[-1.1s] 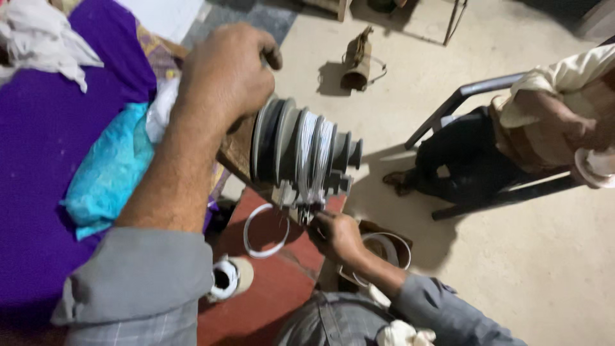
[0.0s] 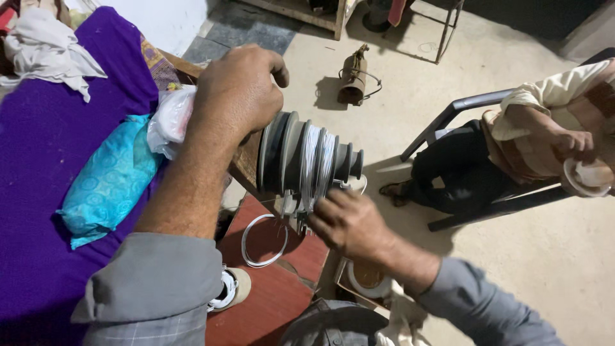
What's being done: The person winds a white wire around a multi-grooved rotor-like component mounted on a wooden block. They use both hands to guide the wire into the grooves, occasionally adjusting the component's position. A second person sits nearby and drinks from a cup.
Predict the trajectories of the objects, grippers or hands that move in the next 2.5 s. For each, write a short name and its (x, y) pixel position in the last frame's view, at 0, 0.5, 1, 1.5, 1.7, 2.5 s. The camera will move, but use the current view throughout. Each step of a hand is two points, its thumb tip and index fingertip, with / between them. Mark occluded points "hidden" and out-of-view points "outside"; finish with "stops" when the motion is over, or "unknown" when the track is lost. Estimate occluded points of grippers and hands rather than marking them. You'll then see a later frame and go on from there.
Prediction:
white wire: (361, 187) (363, 225) (387, 183) (369, 218) (355, 224) (383, 210)
left hand: (268, 90)/(278, 87) (275, 90)/(286, 87) (280, 86)/(290, 83) (295, 80)/(301, 76) (296, 81)/(301, 75) (302, 74)/(309, 72)
right hand: (315, 221)/(317, 216) (331, 174)/(328, 176) (321, 206)/(325, 198) (333, 132)/(357, 122) (327, 164)/(360, 153) (319, 203)/(323, 207)

